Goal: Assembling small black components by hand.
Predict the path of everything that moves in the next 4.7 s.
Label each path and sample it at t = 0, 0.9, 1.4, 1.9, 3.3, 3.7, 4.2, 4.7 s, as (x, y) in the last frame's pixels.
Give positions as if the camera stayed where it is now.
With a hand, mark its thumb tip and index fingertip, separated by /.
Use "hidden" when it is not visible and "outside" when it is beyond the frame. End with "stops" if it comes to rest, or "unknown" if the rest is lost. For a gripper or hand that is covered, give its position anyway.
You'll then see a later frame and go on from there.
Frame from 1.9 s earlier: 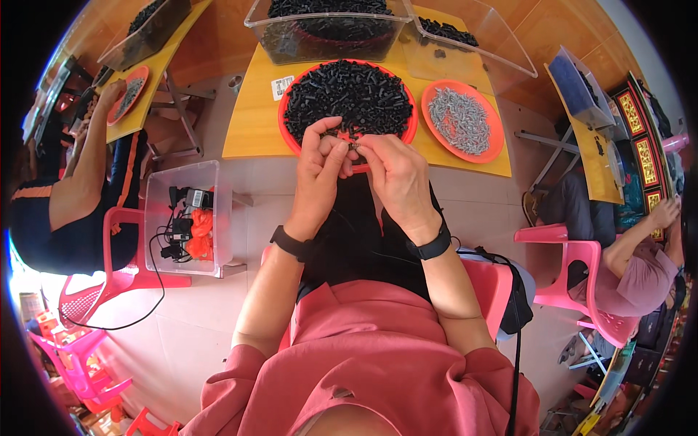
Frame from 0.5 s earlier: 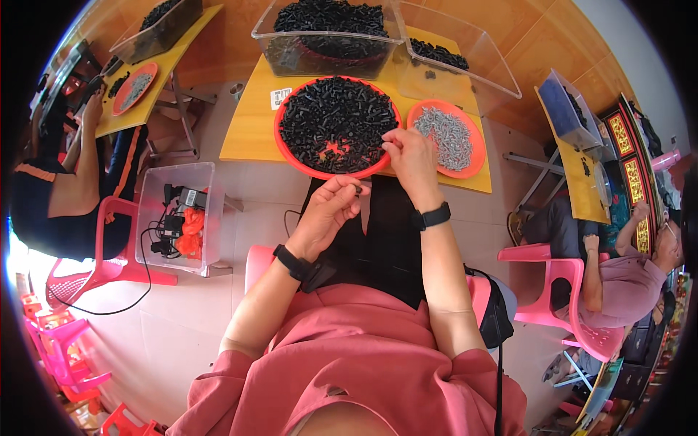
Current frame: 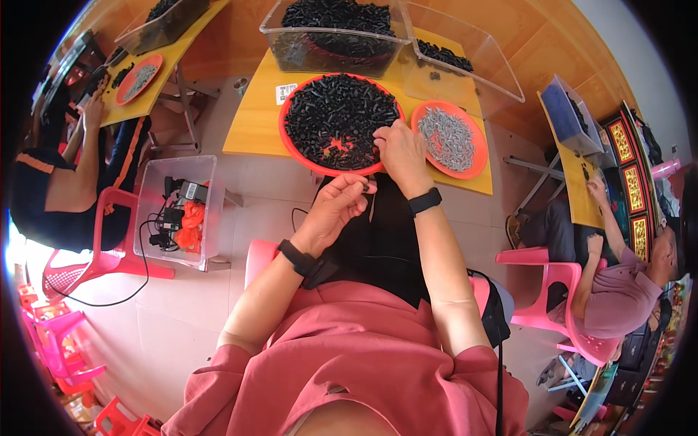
small black plastic component: (365, 187) (362, 185) (357, 180) (362, 186) (349, 175) stops
left hand: (357, 183)/(365, 183) (352, 181)/(360, 180) (349, 175)/(358, 168) (353, 180)/(361, 176) (337, 172)/(344, 159) (341, 173)/(347, 160) (343, 173)/(348, 161) (346, 175)/(350, 163)
right hand: (378, 141)/(379, 136) (385, 140)/(381, 137) (371, 168)/(364, 141) (368, 179)/(363, 173) (363, 181)/(375, 168) (364, 183)/(376, 170) (364, 184)/(382, 170) (363, 184)/(379, 165)

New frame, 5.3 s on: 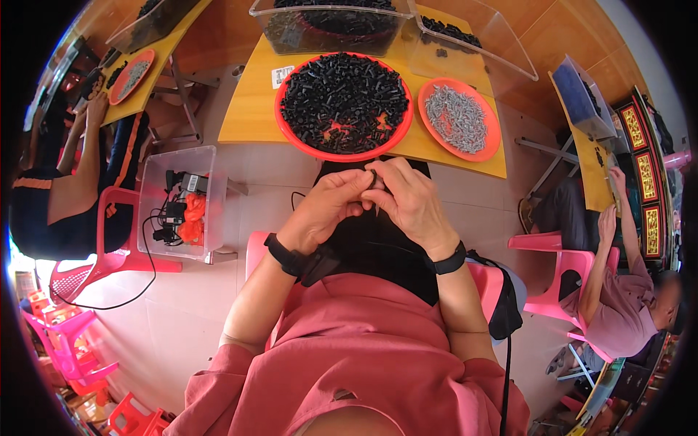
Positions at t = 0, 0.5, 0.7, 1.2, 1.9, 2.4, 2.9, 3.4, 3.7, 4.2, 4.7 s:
left hand: (367, 173)/(375, 187) (370, 178)/(380, 200) (359, 162)/(381, 190) (351, 161)/(375, 184) (347, 160)/(366, 173) (349, 160)/(365, 169) (336, 162)/(343, 152) (334, 165)/(343, 157) (332, 166)/(340, 160) (324, 160)/(333, 151) (330, 163)/(336, 154)
right hand: (369, 194)/(374, 169) (371, 203)/(392, 195) (371, 198)/(391, 193) (417, 95)/(433, 106) (378, 122)/(376, 118) (376, 115)/(378, 104) (348, 157)/(344, 150) (362, 129)/(365, 126) (348, 138)/(356, 134) (357, 152)/(360, 152) (350, 172)/(354, 148)

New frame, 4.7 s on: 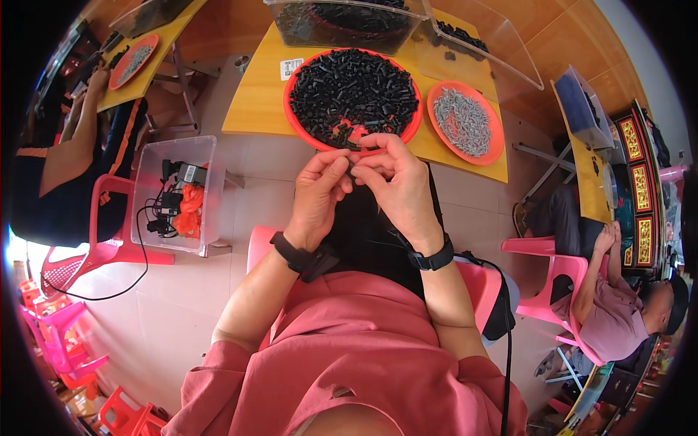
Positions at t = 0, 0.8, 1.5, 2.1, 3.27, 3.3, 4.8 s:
small black plastic component: (350, 163) (344, 160) (338, 156) (345, 162) (349, 164) (349, 163) (380, 203)
left hand: (339, 159)/(345, 150) (330, 154)/(341, 149) (326, 150)/(336, 147) (333, 155)/(339, 146) (342, 159)/(350, 149) (342, 159)/(349, 149) (375, 191)/(380, 213)
right hand: (360, 169)/(365, 145) (370, 134)/(366, 131) (362, 135)/(364, 138) (353, 169)/(356, 131) (351, 177)/(359, 136) (351, 178)/(359, 138) (376, 214)/(394, 209)

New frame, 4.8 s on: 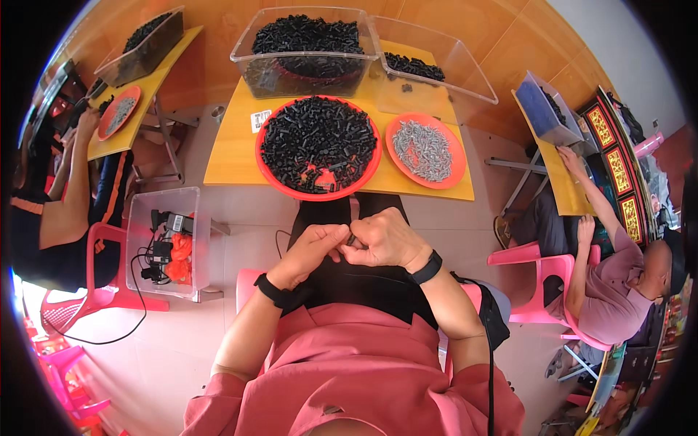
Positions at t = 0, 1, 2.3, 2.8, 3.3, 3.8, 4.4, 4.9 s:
small black plastic component: hidden hidden (358, 173) (332, 201) (294, 195) (297, 196) (307, 194) (317, 204)
left hand: (344, 228)/(352, 247) outside outside/(185, 419) (326, 206)/(330, 190) (284, 192)/(294, 185) (288, 193)/(297, 184) (303, 201)/(306, 186) (310, 202)/(316, 194)
right hand: (348, 249)/(364, 242) (374, 148)/(374, 147) (364, 172)/(360, 157) (339, 204)/(339, 170) (328, 178)/(333, 177) (330, 179)/(332, 178) (330, 185)/(331, 181) (326, 203)/(325, 187)

